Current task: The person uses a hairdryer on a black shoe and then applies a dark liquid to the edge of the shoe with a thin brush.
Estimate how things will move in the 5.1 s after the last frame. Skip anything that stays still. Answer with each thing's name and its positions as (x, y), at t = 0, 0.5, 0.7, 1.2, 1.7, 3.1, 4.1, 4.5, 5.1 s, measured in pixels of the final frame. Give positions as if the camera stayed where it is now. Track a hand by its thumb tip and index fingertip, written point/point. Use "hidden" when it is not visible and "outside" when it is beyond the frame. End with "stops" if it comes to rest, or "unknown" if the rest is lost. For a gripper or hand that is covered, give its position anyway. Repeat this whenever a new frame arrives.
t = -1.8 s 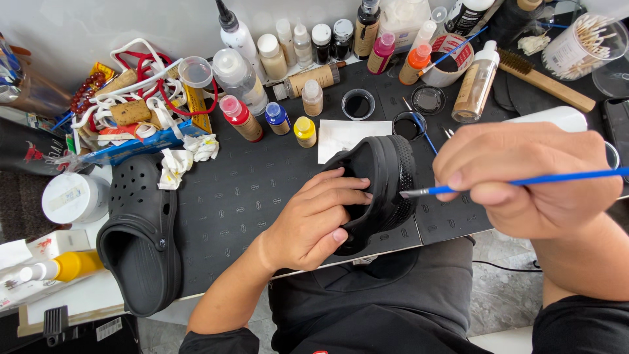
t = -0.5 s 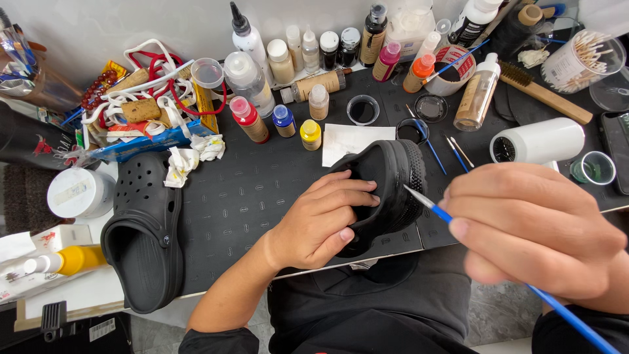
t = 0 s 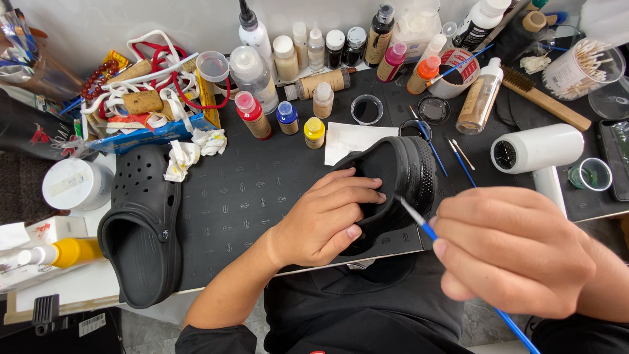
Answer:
black clog shoe: (391, 188) (394, 188) (395, 189) (394, 190) (392, 190) (390, 199) (389, 196) (378, 192) (376, 188)
blue-handled flat paintbrush: (474, 282) (522, 221) (522, 237) (531, 244) (531, 197) (568, 262) (564, 232) (559, 268) (486, 294)
left hand: (359, 229)/(352, 225) (362, 232)/(355, 226) (363, 233)/(355, 228) (361, 233)/(357, 226) (360, 231)/(361, 220) (356, 235)/(345, 232) (356, 232)/(343, 230) (349, 227)/(338, 226) (347, 222)/(338, 222)
right hand: (436, 287)/(451, 238) (478, 228)/(469, 194) (487, 235)/(475, 198) (492, 243)/(478, 203) (492, 212)/(483, 175) (518, 265)/(498, 225) (513, 239)/(495, 205) (514, 268)/(504, 226) (457, 292)/(471, 261)

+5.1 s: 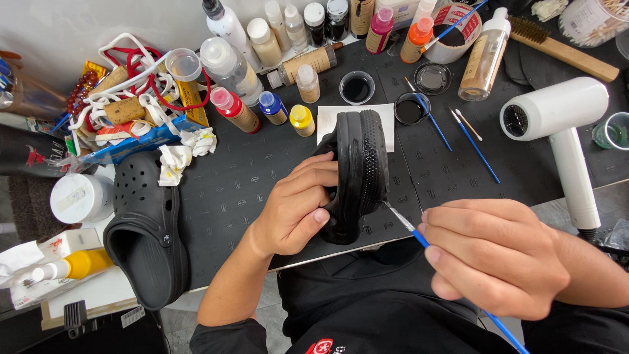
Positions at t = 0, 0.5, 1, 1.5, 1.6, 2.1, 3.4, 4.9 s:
black clog shoe: (356, 173) (354, 171) (355, 170) (354, 168) (355, 167) (353, 168) (350, 167) (372, 190)
blue-handled flat paintbrush: (460, 282) (465, 285) (430, 276) (408, 281) (425, 277) (423, 280) (485, 269) (555, 153)
left hand: (326, 212)/(320, 211) (326, 209)/(320, 209) (327, 211)/(319, 210) (329, 209)/(320, 208) (328, 209)/(319, 209) (326, 208)/(318, 207) (325, 206)/(318, 207) (336, 234)/(327, 231)
right hand: (430, 281)/(445, 247) (419, 280)/(430, 243) (400, 269)/(414, 235) (383, 269)/(401, 246) (392, 272)/(413, 247) (387, 271)/(406, 243) (429, 263)/(440, 219) (528, 147)/(494, 143)

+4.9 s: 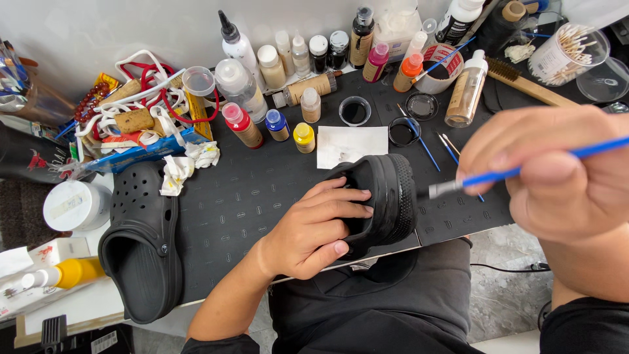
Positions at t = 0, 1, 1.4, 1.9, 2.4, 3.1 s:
black clog shoe: (377, 205) (377, 207) (373, 206) (377, 207) (372, 198) (371, 183)
blue-handled flat paintbrush: (545, 165) (546, 142) (546, 150) (528, 131) (512, 275) (420, 288)
left hand: (344, 245)/(334, 243) (344, 247)/(333, 245) (344, 244)/(333, 243) (346, 245)/(334, 244) (345, 236)/(337, 235) (348, 227)/(340, 220)
right hand: (524, 159)/(494, 158) (526, 158)/(484, 154) (529, 168)/(478, 157) (499, 141)/(461, 147) (441, 249)/(433, 198) (396, 285)/(409, 253)

